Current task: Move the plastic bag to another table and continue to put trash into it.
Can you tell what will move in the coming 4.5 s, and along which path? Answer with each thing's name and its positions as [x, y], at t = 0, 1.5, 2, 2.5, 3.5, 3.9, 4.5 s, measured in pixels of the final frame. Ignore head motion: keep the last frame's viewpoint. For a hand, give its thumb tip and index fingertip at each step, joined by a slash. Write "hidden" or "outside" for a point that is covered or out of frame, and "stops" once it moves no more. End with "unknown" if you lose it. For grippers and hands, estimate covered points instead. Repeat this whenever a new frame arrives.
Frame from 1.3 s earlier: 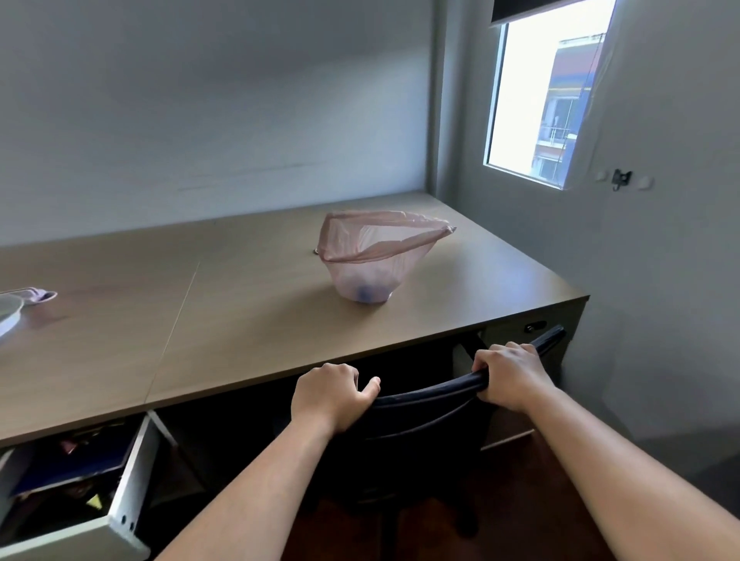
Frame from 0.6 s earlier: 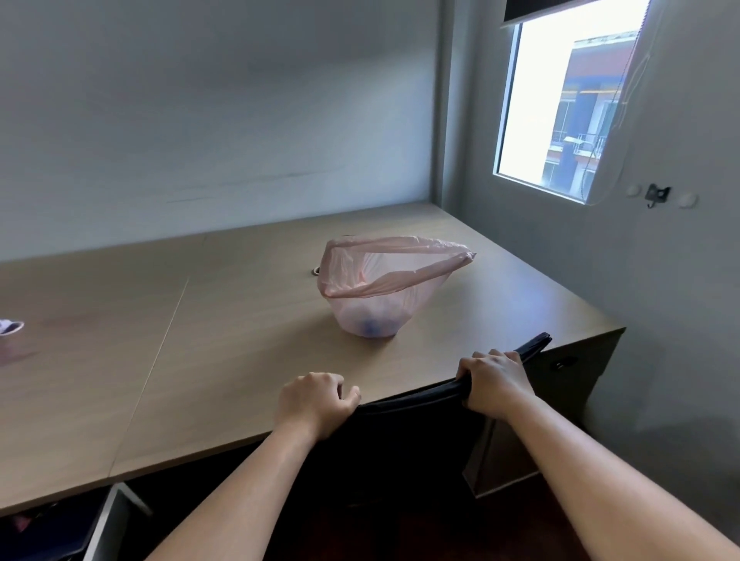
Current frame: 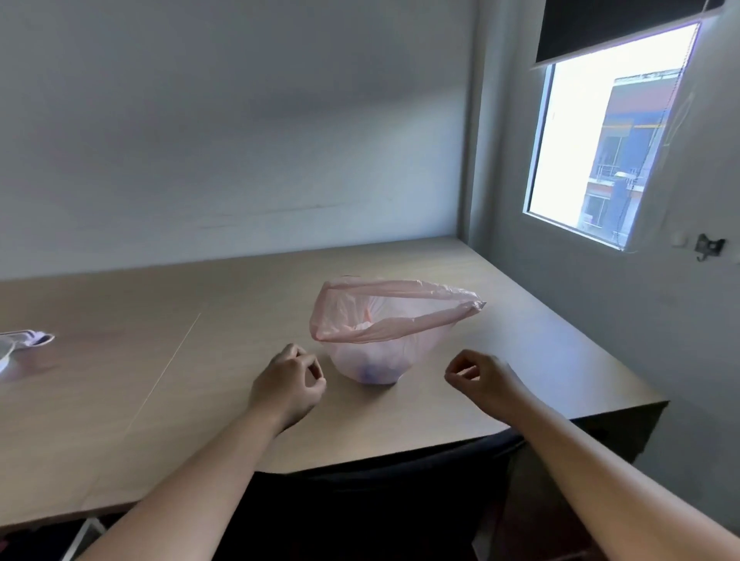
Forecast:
pink plastic bag: [384, 329] outside hidden outside outside outside outside
left hand: [324, 375]/[321, 377] outside unknown
right hand: [446, 375]/[450, 378] outside unknown

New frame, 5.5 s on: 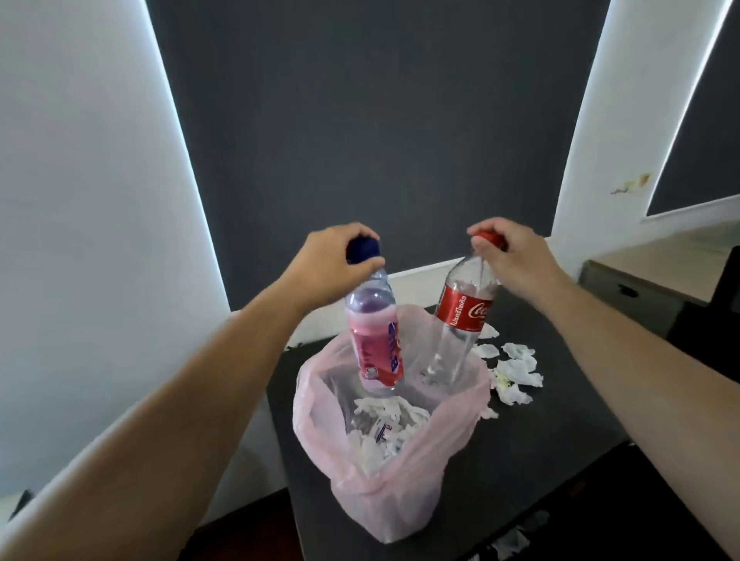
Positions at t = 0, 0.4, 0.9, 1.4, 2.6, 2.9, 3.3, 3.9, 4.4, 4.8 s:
pink plastic bag: [388, 428] [388, 428] [374, 433] [362, 431] [292, 385] [306, 369] [347, 353] [335, 341] [346, 348] [345, 349]
pink-label bottle with blue cap: [373, 324] [368, 442] [326, 438] stops
Coca-Cola bottle: [462, 312] [407, 379] [384, 417] [339, 331] stops
crumpled white tissue: [362, 422] [362, 422] [362, 422] [362, 422] [362, 422] [348, 357] [367, 274] [290, 214] hidden hidden
left hand: [381, 261]/[378, 242] [379, 460]/[388, 407] [302, 399]/[323, 375] [277, 384]/[294, 363] [285, 325]/[272, 336] [304, 307]/[291, 314] [347, 287]/[335, 304] [287, 311]/[278, 287] [322, 322]/[318, 300] [324, 323]/[319, 301]
right hand: [473, 234]/[467, 226] [406, 364]/[403, 350] [376, 428]/[375, 407] [408, 392]/[387, 382] [377, 389]/[366, 374] [385, 419]/[387, 416] [424, 330]/[415, 329] [336, 292]/[332, 290] [452, 404]/[466, 395] [422, 376]/[419, 371]

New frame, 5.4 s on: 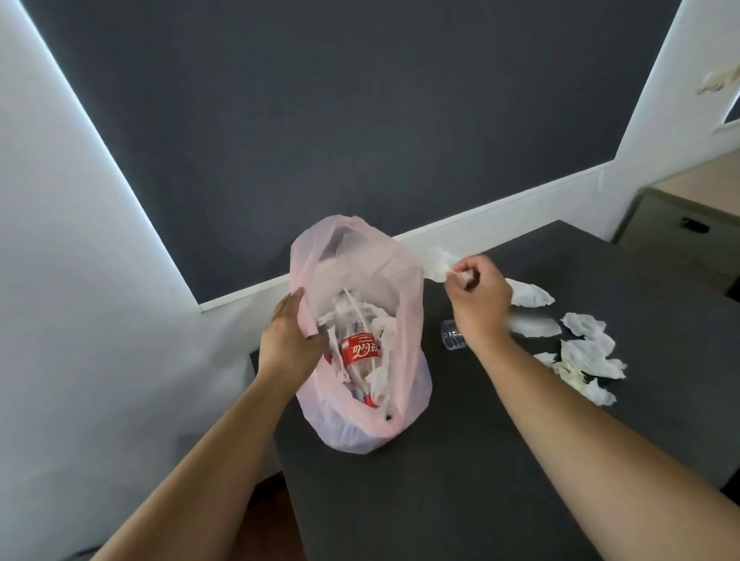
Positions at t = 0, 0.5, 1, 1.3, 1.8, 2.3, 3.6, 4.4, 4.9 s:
pink plastic bag: [361, 335] [362, 335] [386, 329] [394, 332] [400, 332] [398, 336] [375, 321] [397, 335] [405, 337]
small clear water bottle: [457, 334] [457, 334] [457, 334] [457, 334] [457, 334] [457, 334] [504, 334] [390, 326] [517, 435]
white and yellowish tissue wad: [576, 379] [576, 379] [576, 379] [576, 379] [563, 375] [547, 347] hidden hidden hidden
left hand: [326, 329]/[302, 286] [327, 329]/[299, 282] [323, 329]/[304, 278] [327, 331]/[308, 280] [358, 324]/[345, 276] [353, 324]/[338, 276] [302, 298]/[293, 254] [348, 319]/[323, 265] [317, 324]/[306, 269]
right hand: [450, 277]/[452, 273] [395, 330]/[403, 303] [478, 302]/[470, 292] [516, 277]/[509, 265] [518, 376]/[549, 354] [557, 349]/[540, 335] [466, 340]/[467, 315] [366, 303]/[408, 277] [516, 328]/[506, 304]

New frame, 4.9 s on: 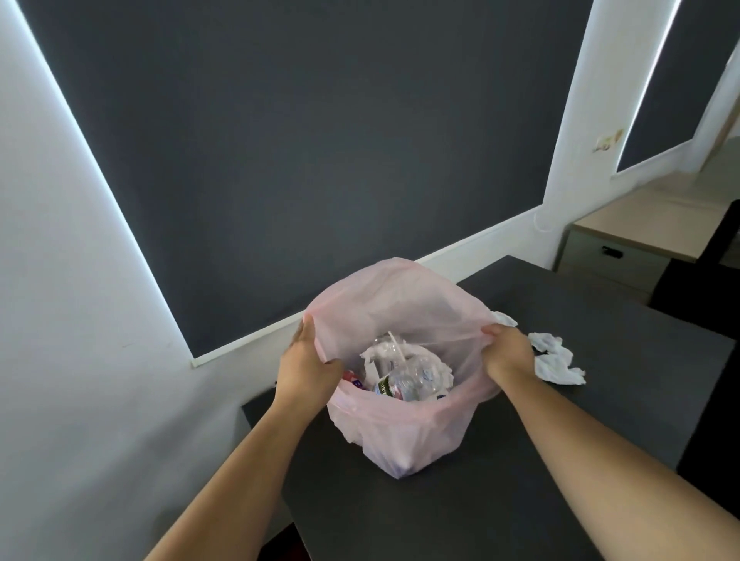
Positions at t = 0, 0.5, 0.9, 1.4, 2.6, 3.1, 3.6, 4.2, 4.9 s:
pink plastic bag: [402, 368] [499, 385] [518, 408] stops
bunch of large white tissues: [549, 346] [549, 346] [549, 346] [549, 346] [549, 346] [549, 346] [539, 354] [515, 345] [506, 323]
bunch of small white tissues: [509, 348] [509, 348] [509, 348] [509, 348] [509, 348] [509, 348] [513, 359] [484, 356] [508, 321]
left hand: [335, 358]/[318, 312] [436, 371]/[423, 320] [525, 367]/[497, 309] outside [671, 338]/[633, 324] [594, 364]/[543, 331] [552, 372]/[508, 348] [489, 330]/[450, 319] [508, 309]/[504, 304]
right hand: [496, 348]/[484, 329] [618, 369]/[591, 343] [686, 366]/[658, 346] outside [687, 305]/[666, 300] [583, 336]/[545, 311] [548, 349]/[495, 322] [517, 332]/[517, 332] [514, 310]/[508, 315]

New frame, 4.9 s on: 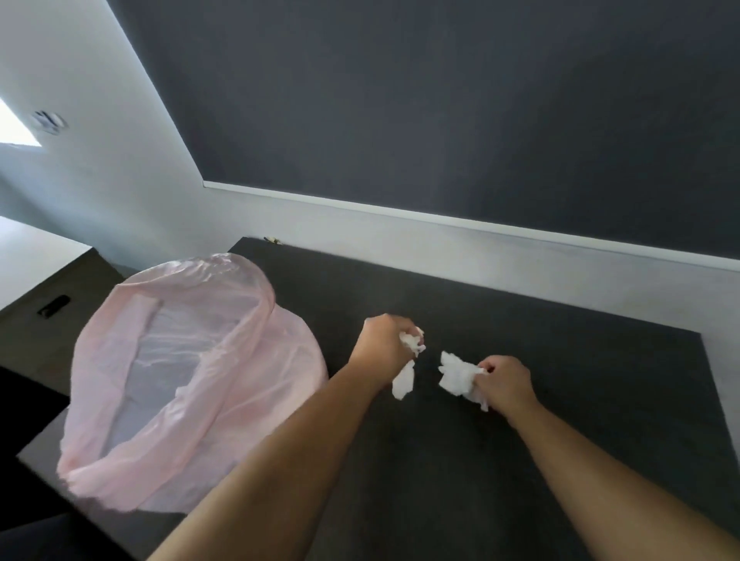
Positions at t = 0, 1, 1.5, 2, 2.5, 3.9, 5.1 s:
pink plastic bag: [191, 382] [191, 382] [234, 393] [323, 349] [332, 356] [338, 339] [338, 339]
crumpled white tissue: hidden hidden hidden hidden [315, 543] [315, 543] outside
left hand: [407, 346]/[419, 340] [94, 388]/[87, 366] [103, 435]/[96, 416] [148, 415]/[169, 354] [164, 479]/[135, 379] outside outside
right hand: [482, 375]/[471, 372] [175, 318]/[194, 284] [288, 343]/[301, 319] [385, 261]/[397, 249] [437, 310]/[422, 259] unknown

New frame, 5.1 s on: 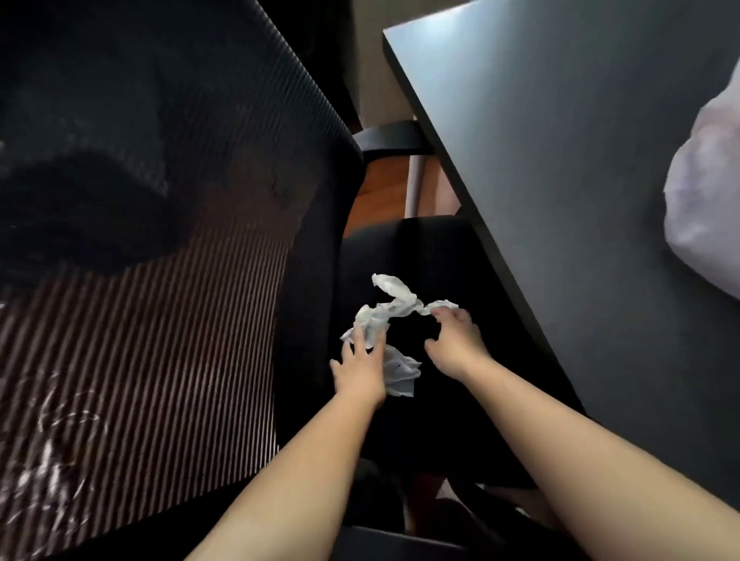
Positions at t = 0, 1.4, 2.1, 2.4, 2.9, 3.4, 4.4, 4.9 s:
black ribbed mesh office chair: [231, 301] [231, 301] [231, 301] [231, 301] [231, 301] [286, 238] [428, 309] [461, 316]
crumpled white tissue: [395, 370] [387, 333] outside outside hidden hidden hidden hidden
long twisted white tissue: [405, 301] [409, 228] outside outside hidden hidden hidden hidden
left hand: [376, 388]/[378, 322] [360, 309]/[373, 312] outside outside [525, 65]/outside outside [374, 252]/[364, 232] [492, 289]/[455, 239]
right hand: [430, 340]/[431, 309] [437, 235]/[425, 241] outside outside outside outside outside/[400, 505] outside/[554, 490]

